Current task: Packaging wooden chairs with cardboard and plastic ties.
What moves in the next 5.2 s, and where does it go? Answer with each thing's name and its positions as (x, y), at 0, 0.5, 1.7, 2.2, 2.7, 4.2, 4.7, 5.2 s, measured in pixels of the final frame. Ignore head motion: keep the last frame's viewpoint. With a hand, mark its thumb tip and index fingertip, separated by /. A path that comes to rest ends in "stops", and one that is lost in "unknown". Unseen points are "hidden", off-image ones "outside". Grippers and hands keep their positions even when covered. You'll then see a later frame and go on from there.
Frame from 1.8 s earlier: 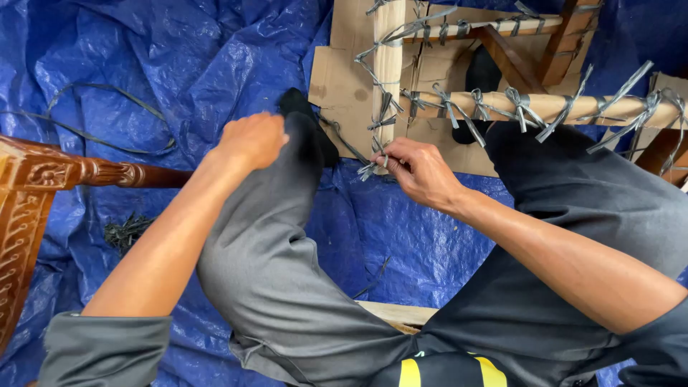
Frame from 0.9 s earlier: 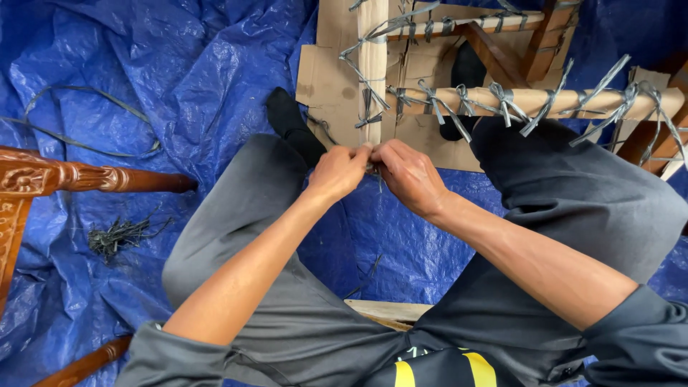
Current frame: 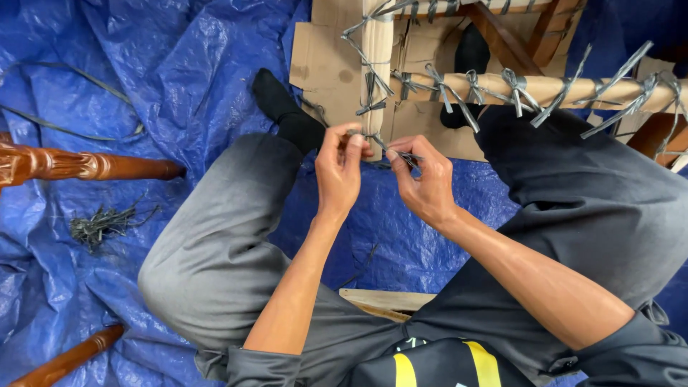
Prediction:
short grey plastic tie: (378, 143) (368, 139) (360, 142) (362, 135) (369, 137) (375, 141) stops
left hand: (353, 135)/(356, 135) (372, 144)/(369, 138) (361, 148)/(353, 148) (355, 133)/(357, 129) (360, 142)/(366, 127) (333, 128)/(336, 125) (358, 198)/(357, 187) (374, 187)/(370, 161)
right hand: (392, 153)/(395, 151) (396, 139)/(392, 132) (369, 136)/(371, 129) (369, 140)/(370, 137) (370, 142)/(373, 138) (390, 164)/(402, 138) (445, 181)/(446, 164) (441, 181)/(449, 167)

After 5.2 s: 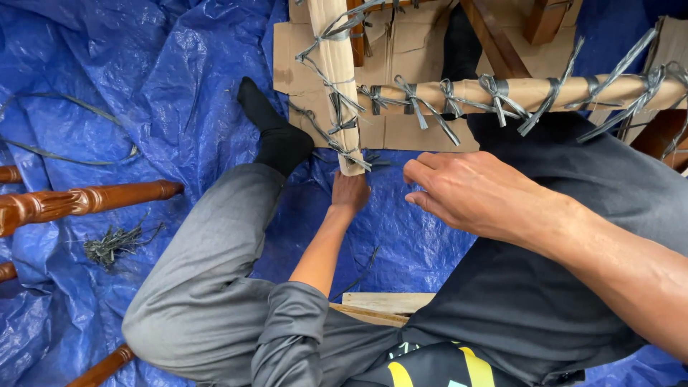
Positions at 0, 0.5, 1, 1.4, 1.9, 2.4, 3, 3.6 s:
small bunch of grey plastic ties: (368, 163) (395, 243) (268, 178) (262, 174) (253, 180) (239, 176) (183, 176) (141, 175)
left hand: (368, 186)/(361, 159) (372, 234)/(395, 223) (290, 159)/(298, 148) (300, 157)/(303, 142) (311, 156)/(312, 140) (287, 149)/(284, 131) (249, 147)/(246, 127) (217, 149)/(210, 133)
right hand: (408, 201)/(417, 183) (404, 173)/(409, 164) (397, 172)/(390, 159) (387, 185)/(388, 173) (379, 209)/(390, 194) (385, 186)/(398, 177) (387, 174)/(400, 172) (396, 165)/(414, 169)

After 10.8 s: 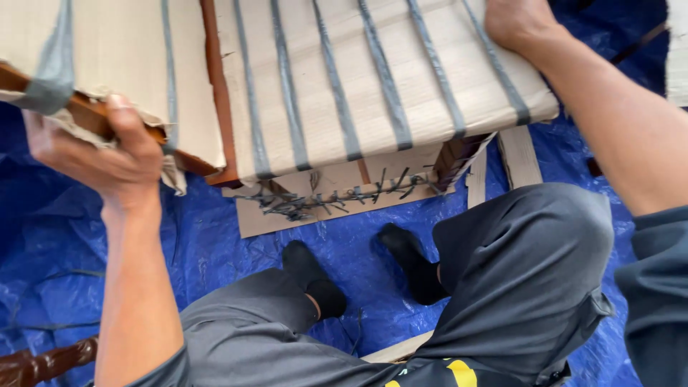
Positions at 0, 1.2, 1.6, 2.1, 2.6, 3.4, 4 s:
cardboard-wrapped wooden chair: (301, 91) (294, 92) (288, 93) (271, 82) (271, 82) (271, 82) (200, 98)
small bunch of grey plastic ties: hidden hidden hidden hidden (316, 116) outside outside
left hand: (122, 106)/(74, 96) (145, 131)/(127, 120) (46, 161)/(88, 132) (257, 229)/(263, 225) (339, 179)/(341, 172) outside unknown

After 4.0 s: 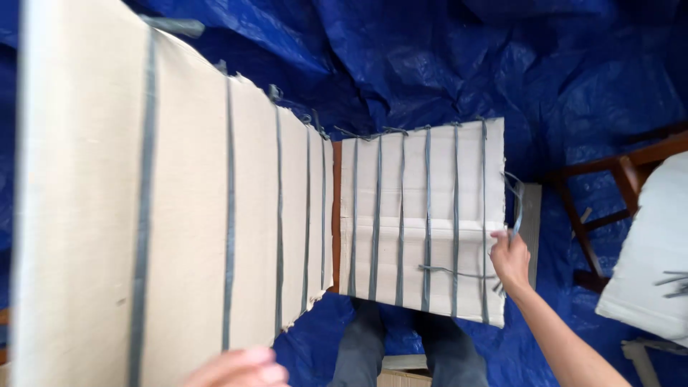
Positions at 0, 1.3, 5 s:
cardboard-wrapped wooden chair: (312, 215) (263, 214) (277, 177)
small bunch of grey plastic ties: (507, 242) (494, 262) outside
left hand: (261, 369)/(263, 353) outside (335, 320)/(336, 301)
right hand: (502, 231)/(495, 239) (493, 238)/(492, 265) outside

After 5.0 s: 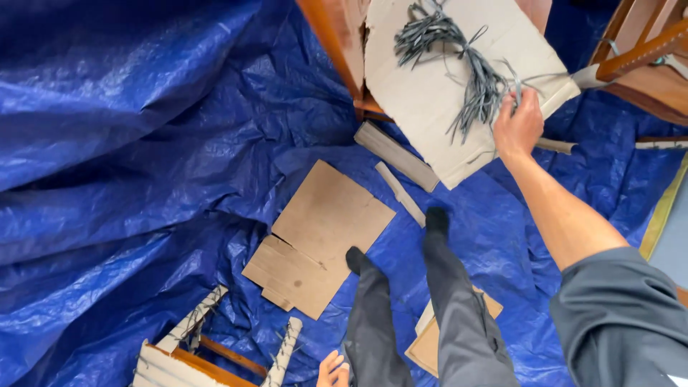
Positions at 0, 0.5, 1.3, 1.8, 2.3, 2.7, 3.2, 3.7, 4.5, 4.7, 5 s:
large bundle of grey plastic ties: (464, 59) (472, 52) (544, 33) (542, 40) (571, 173) (622, 216) (639, 255) (651, 238) (608, 246) (605, 236) (638, 215)
large pale cardboard sheet: (457, 86) (457, 86) (438, 74) (423, 60) (468, 119) (516, 153) (571, 211) (564, 234) (595, 162) stops
long grey plastic strip: hidden outside outside outside (516, 25) (466, 67) (406, 119) (401, 148) (421, 148) (427, 146) (421, 153)
right hand: (511, 97)/(518, 97) (475, 56)/(488, 44) (536, 51)/(555, 47) (534, 49)/(550, 45) (569, 180)/(569, 184) (613, 222)/(615, 229) (631, 260)/(640, 270) (644, 240)/(652, 250) (601, 246)/(598, 252) (598, 234)/(595, 241) (622, 226)/(653, 230)

